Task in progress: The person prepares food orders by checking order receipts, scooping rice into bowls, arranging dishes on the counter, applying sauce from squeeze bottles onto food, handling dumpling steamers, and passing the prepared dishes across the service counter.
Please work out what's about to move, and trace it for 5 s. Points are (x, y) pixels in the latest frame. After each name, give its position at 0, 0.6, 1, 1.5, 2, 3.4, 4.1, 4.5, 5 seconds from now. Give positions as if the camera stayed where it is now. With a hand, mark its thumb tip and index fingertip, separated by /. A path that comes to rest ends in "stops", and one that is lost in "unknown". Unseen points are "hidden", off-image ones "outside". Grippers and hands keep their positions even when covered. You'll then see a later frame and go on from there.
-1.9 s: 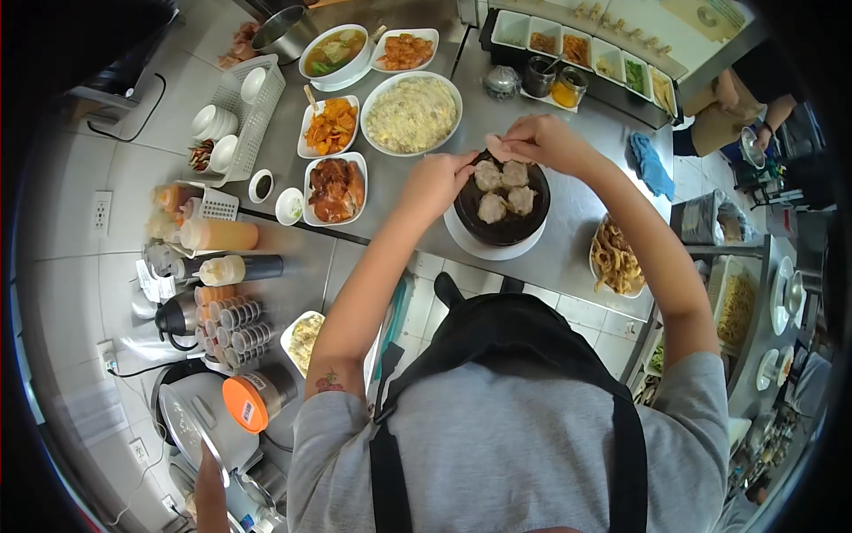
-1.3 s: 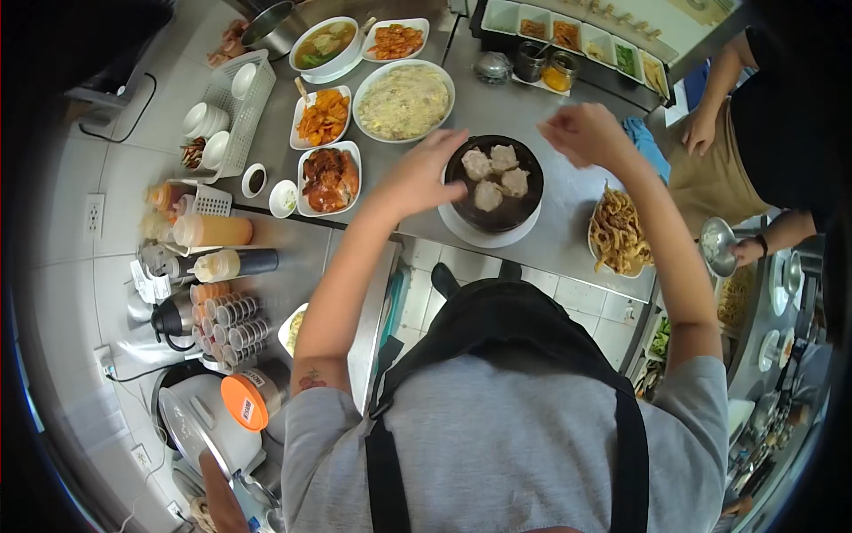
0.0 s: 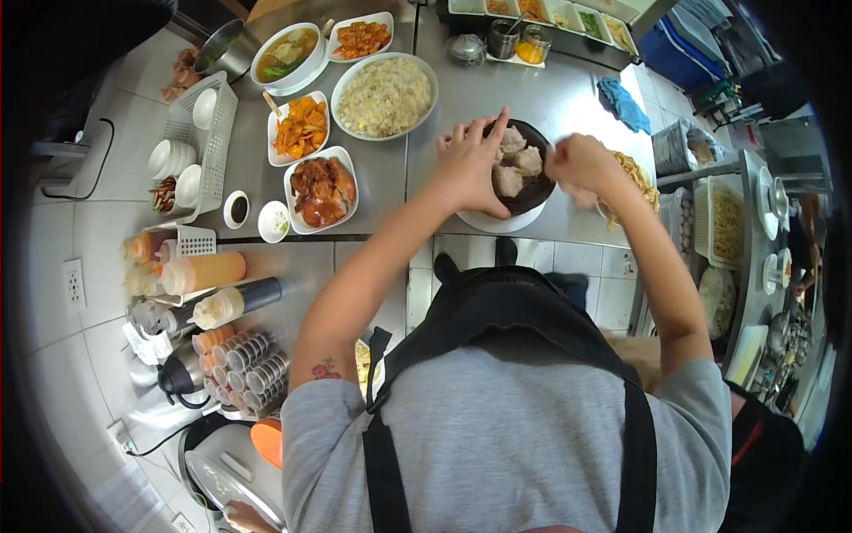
dark bamboo steamer with dumplings: (513, 167) (518, 171) (522, 155) (524, 162) (512, 156) (509, 157) (509, 156) (510, 155) (556, 72)
pink cloth: (575, 189) (556, 161) (572, 267) (558, 146) (574, 151) (553, 158) (534, 241) (567, 219) (615, 126)
left hand: (502, 210)/(501, 110) (491, 212)/(542, 129) (524, 203)/(506, 104) (492, 203)/(544, 112) (496, 119)/(492, 102) (482, 128)/(480, 119) (424, 142)/(427, 157) (480, 203)/(458, 122) (541, 114)/(522, 41)
right hand: (552, 170)/(563, 167) (553, 152)/(552, 149) (569, 249)/(573, 253) (559, 156)/(562, 156) (572, 143)/(575, 143) (555, 167)/(556, 166) (539, 243)/(544, 244) (546, 215)/(567, 164) (590, 117)/(585, 81)

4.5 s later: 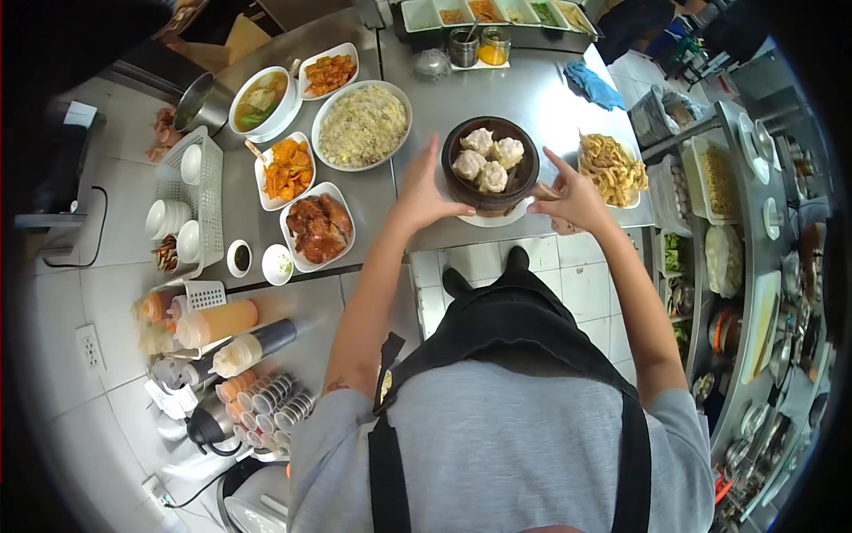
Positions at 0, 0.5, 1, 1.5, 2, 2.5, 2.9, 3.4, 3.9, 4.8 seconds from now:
dark bamboo steamer with dumplings: (490, 160) (518, 68) (507, 90) stops
brown bamboo steamer with dumplings: (491, 204) (491, 204) (491, 204) (489, 183) (484, 179) (485, 179) (475, 174) stops
pink cloth: (558, 211) (582, 114) (562, 120) (507, 138) (499, 142) (524, 199) (512, 165) (513, 271) (371, 318) (294, 351)
pale sauce squeeze bottle: (237, 354) (237, 354) (237, 354) (237, 354) (237, 354) (237, 354) (237, 354) (237, 354) (237, 354) (194, 413)
left hand: (471, 212)/(434, 137) (512, 114)/(479, 46) (502, 154)/(456, 90) (507, 205)/(501, 118) (508, 214)/(469, 128) (496, 217)/(477, 130) (482, 217)/(453, 130) (505, 264)/(488, 228) (343, 333)/(318, 328) (218, 408)/(177, 414)
right hand: (537, 210)/(547, 157) (560, 106)/(548, 71) (562, 106)/(564, 109) (532, 144)/(512, 134) (522, 150)/(496, 137) (531, 217)/(520, 195) (523, 192)/(509, 172) (507, 254)/(496, 251) (335, 316)/(309, 309) (246, 403)/(178, 370)

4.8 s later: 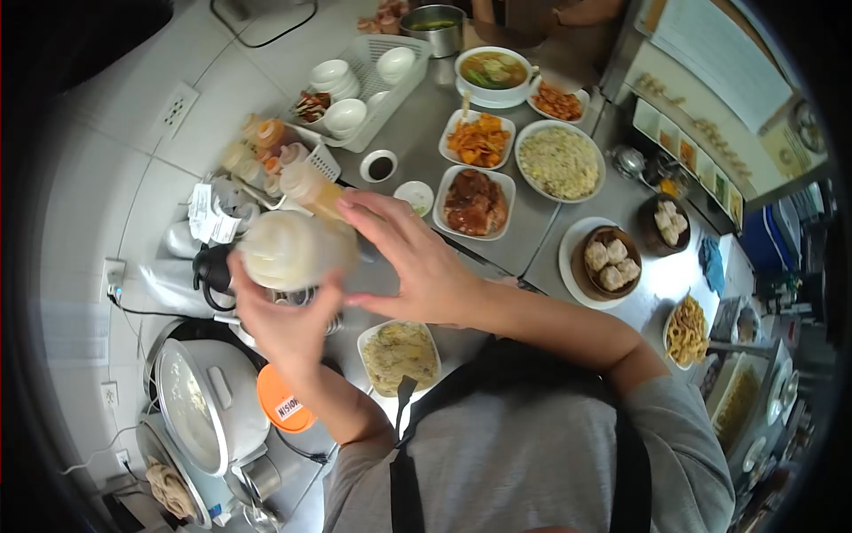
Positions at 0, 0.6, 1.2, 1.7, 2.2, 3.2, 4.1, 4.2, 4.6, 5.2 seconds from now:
dark bamboo steamer with dumplings: (664, 225) (664, 225) (664, 225) (664, 225) (664, 225) (664, 225) (670, 231) (670, 229) (626, 254) (621, 256)
pink cloth: (495, 285) (483, 289) (472, 284) (463, 281) (465, 282) (454, 290) stops
pale sauce squeeze bottle: (298, 251) (675, 265) (680, 270) (703, 251) (723, 240) (426, 252) (350, 262) stops
left hand: (338, 269)/(272, 234) (477, 299)/(481, 294) (467, 289)/(462, 282) (466, 289)/(466, 281) (468, 293)/(467, 282) (462, 252)/(431, 239) (546, 280)/(518, 251) (586, 280)/(567, 248) (601, 246)/(593, 232) (599, 248)/(584, 229)
right hand: (368, 288)/(352, 200) (684, 275)/(669, 245) (686, 273)/(668, 253) (705, 279)/(713, 239) (727, 248)/(716, 218) (692, 215)/(701, 195) (696, 236)/(689, 232) (695, 237)/(688, 231) (656, 252)/(650, 251) (656, 256)/(649, 251)

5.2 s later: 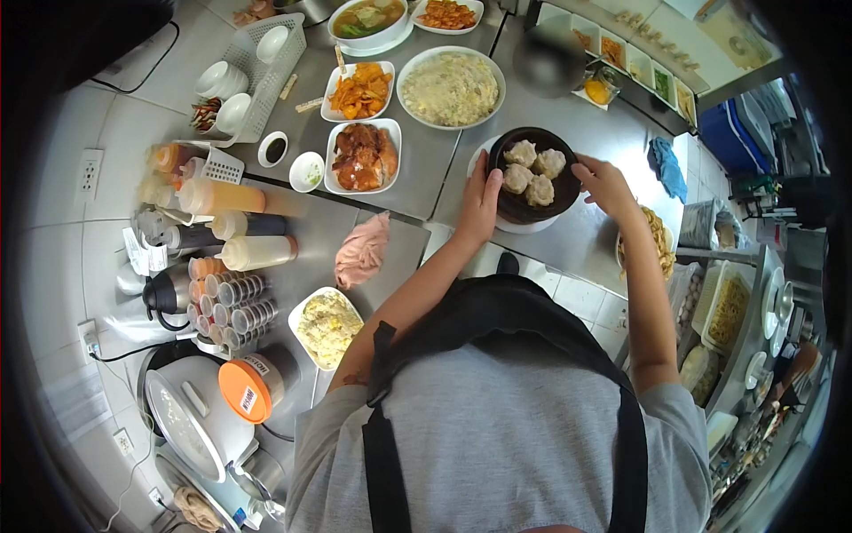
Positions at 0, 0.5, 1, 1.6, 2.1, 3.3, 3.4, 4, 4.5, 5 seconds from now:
dark bamboo steamer with dumplings: (532, 173) (532, 174) (525, 83) outside outside hidden hidden hidden outside outside
brown bamboo steamer with dumplings: (524, 216) (519, 216) (513, 131) (478, 10) (468, 20) hidden hidden hidden hidden outside
round white plate: (514, 193) (515, 201) (508, 131) (467, 18) (461, 29) hidden hidden hidden outside outside
paper order receipt: hidden hidden hidden hidden hidden (468, 142) (485, 159) (484, 159) (336, 112) (129, 250)
left hand: (497, 171)/(483, 153) (491, 172)/(487, 161) (452, 77)/(463, 78) outside unknown
right hand: (577, 166)/(572, 162) (578, 181)/(563, 180) (572, 101)/(551, 91) outside (512, 7)/(498, 5) (495, 145)/(499, 139) (499, 172)/(503, 168) (492, 178)/(494, 178) (489, 159)/(495, 129) (485, 164)/(492, 136)

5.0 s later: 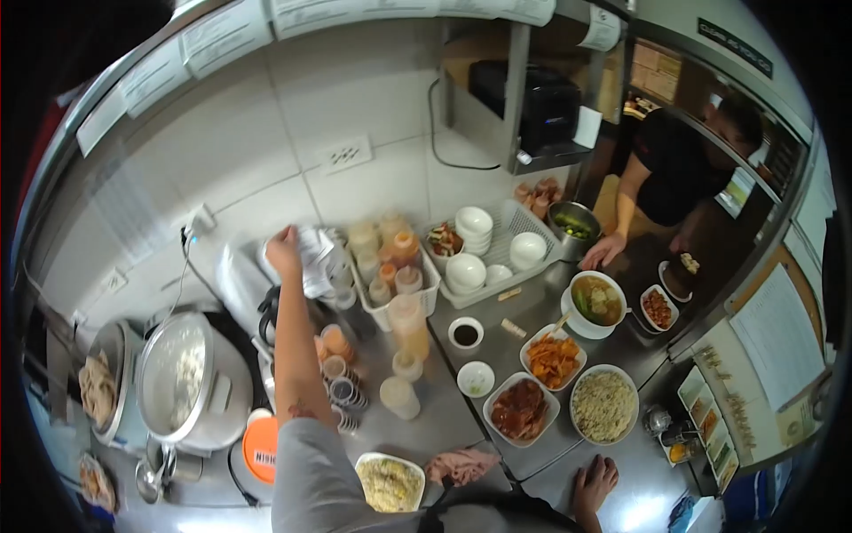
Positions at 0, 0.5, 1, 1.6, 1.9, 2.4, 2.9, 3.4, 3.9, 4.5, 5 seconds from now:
wooden clothespin: (513, 328) (513, 328) (524, 322) (614, 373) (639, 438) (739, 480) (756, 449) hidden hidden hidden hidden
wooden clothespin: (510, 293) (510, 293) (510, 293) (606, 379) (636, 446) (646, 459) (682, 452) (687, 447) (733, 390) hidden hidden
left hand: (295, 227)/(287, 227) (372, 199)/(365, 183) (516, 323)/(521, 307) (609, 383)/(609, 372) (635, 454)/(639, 439) (646, 473)/(655, 441) (685, 461)/(685, 433) (684, 452)/(682, 434) (587, 485)/(590, 476) (521, 466)/(509, 452) (510, 429)/(496, 414)
right hand: (583, 472)/(602, 457) (586, 470)/(604, 455) (590, 467)/(606, 452) (612, 452)/(617, 439) (627, 466)/(624, 457) (736, 490)/(743, 482) (755, 458)/(761, 448) (694, 459)/(697, 446) (734, 391)/(737, 388) (713, 404)/(713, 409) (616, 439)/(614, 433)

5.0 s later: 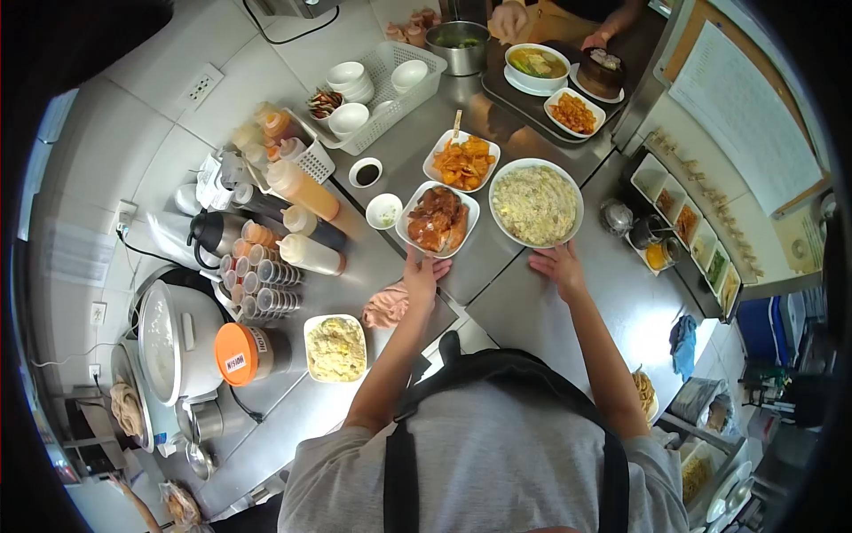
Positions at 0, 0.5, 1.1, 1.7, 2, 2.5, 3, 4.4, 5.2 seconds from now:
paper order receipt marked 6: hidden hidden hidden hidden hidden (466, 210) (535, 304) (537, 305) (541, 309)
white dish of sauced chicken: (438, 220) (440, 193) stops
left hand: (429, 251)/(415, 240) (432, 223)/(412, 217) (402, 299)/(406, 293) (271, 146)/(279, 127) (321, 237)/(328, 217) (419, 289)/(430, 278) (503, 344)/(522, 327) (495, 345)/(518, 330) (493, 346)/(520, 331)
right hand: (558, 239)/(561, 234) (554, 239)/(555, 234) (409, 309)/(404, 290) (375, 232)/(374, 218) outside (477, 221)/(478, 215) (544, 322)/(548, 317) (527, 322)/(529, 322) (552, 316)/(563, 317)

